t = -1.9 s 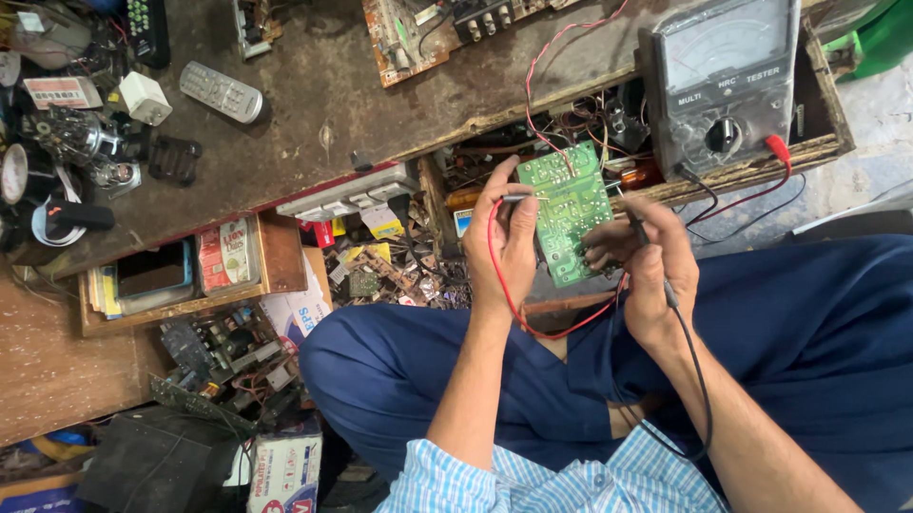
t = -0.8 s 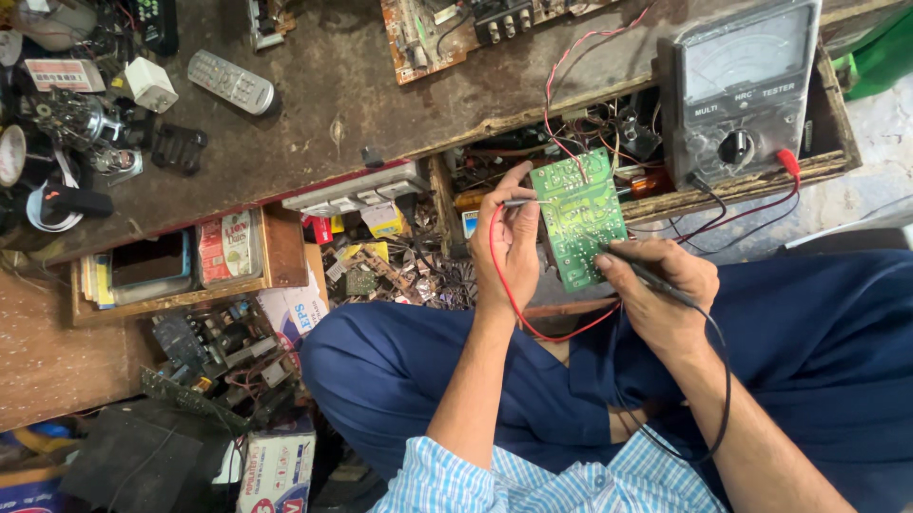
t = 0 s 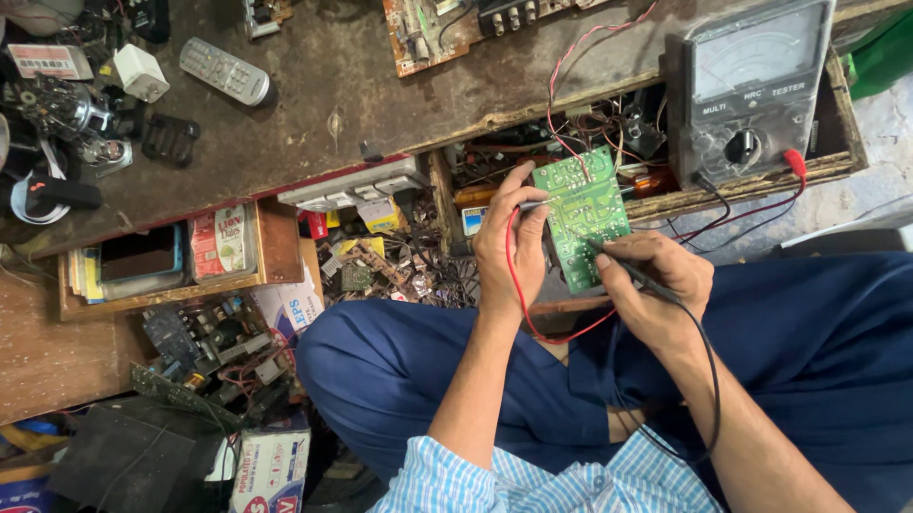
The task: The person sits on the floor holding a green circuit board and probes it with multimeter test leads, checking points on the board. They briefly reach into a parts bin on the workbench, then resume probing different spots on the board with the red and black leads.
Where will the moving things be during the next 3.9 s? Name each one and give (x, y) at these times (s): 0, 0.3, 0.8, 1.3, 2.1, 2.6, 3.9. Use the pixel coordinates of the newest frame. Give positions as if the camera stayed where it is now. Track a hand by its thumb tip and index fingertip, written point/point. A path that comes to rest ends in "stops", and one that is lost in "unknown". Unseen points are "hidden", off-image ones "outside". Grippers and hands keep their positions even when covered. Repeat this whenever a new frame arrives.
test probe with black lead: (636, 274) (632, 272) (633, 272) (635, 270) (642, 268) (654, 263) (639, 257)
right hand: (602, 255)/(614, 250) (599, 253)/(611, 249) (599, 254)/(607, 249) (603, 251)/(611, 243) (616, 250)/(625, 247) (627, 245)/(636, 240) (608, 239)/(618, 234)

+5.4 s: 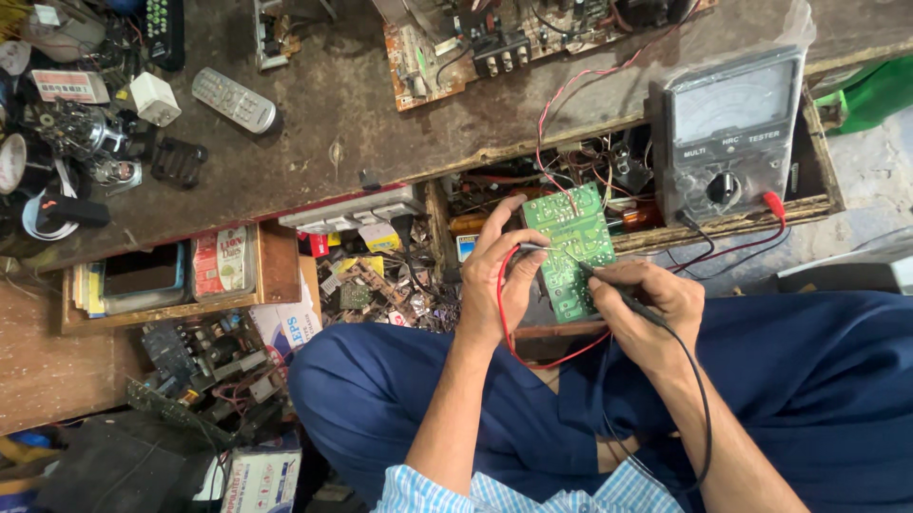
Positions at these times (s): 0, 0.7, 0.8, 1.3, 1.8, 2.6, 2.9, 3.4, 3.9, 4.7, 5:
right hand: (598, 279)/(603, 274) (612, 275)/(621, 266) (612, 277)/(622, 269) (612, 278)/(621, 270) (613, 276)/(624, 269) (615, 275)/(624, 268) (615, 275)/(623, 269) (613, 276)/(621, 270) stops

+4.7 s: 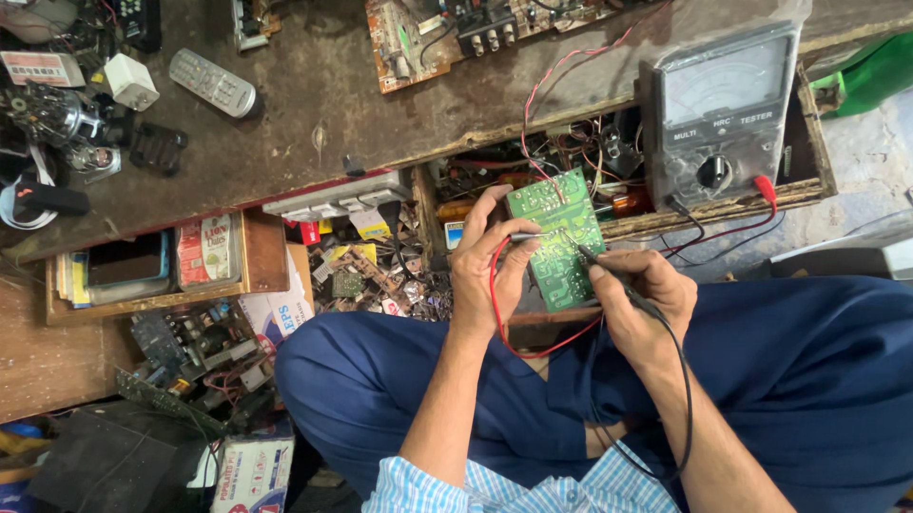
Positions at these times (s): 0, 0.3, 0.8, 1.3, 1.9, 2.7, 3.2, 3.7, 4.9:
test probe with red lead: (524, 237) (522, 237) (521, 237) (536, 242) (541, 243) (539, 243) (539, 242) (534, 235) (551, 228)
test probe with black lead: (622, 284) (621, 283) (642, 286) (644, 291) (642, 294) (637, 290) (637, 290) (638, 295) (622, 292)
left hand: (540, 239)/(533, 228) (539, 239)/(534, 228) (538, 242)/(534, 228) (554, 248)/(549, 231) (557, 249)/(552, 232) (557, 248)/(552, 231) (557, 249)/(552, 231) (553, 241)/(547, 228) (573, 236)/(561, 224)
right hand: (600, 266)/(606, 262) (598, 266)/(605, 260) (615, 267)/(619, 262) (618, 270)/(626, 267) (615, 272)/(625, 271) (606, 266)/(615, 267) (606, 265)/(615, 268) (607, 270)/(618, 273) (596, 270)/(607, 270)

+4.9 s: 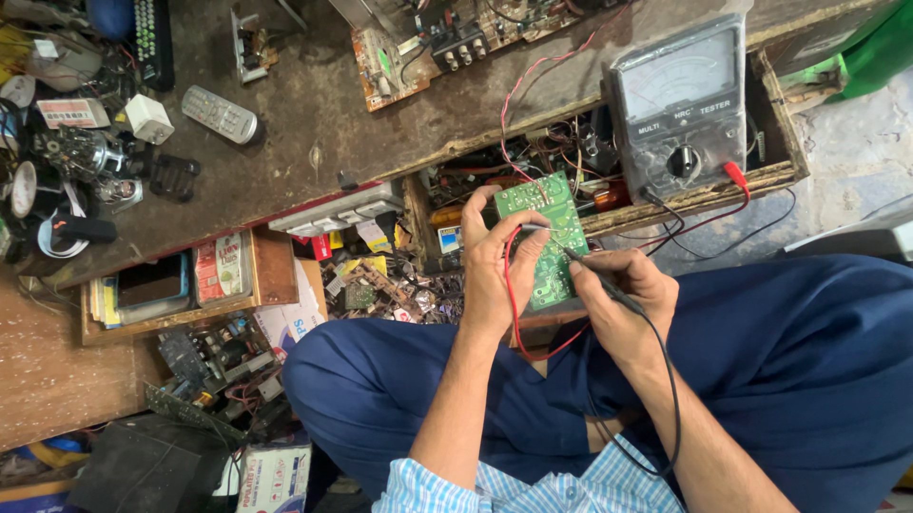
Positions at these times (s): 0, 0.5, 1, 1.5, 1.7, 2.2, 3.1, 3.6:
test probe with red lead: (531, 227) (532, 227) (509, 229) (520, 239) (521, 239) (521, 239) (523, 238) (504, 250)
test probe with black lead: (605, 284) (606, 283) (617, 291) (626, 296) (620, 296) (613, 293) (615, 296) (643, 286)
left hand: (552, 232)/(541, 222) (549, 233)/(540, 221) (528, 234)/(524, 225) (538, 243)/(531, 230) (538, 245)/(531, 231) (538, 244)/(532, 231) (538, 247)/(530, 231) (519, 260)/(509, 242)
right hand: (579, 264)/(589, 263) (579, 264)/(588, 263) (588, 272)/(600, 273) (595, 276)/(610, 276) (592, 278)/(605, 279) (585, 274)/(598, 276) (584, 277)/(593, 280) (614, 273)/(612, 260)

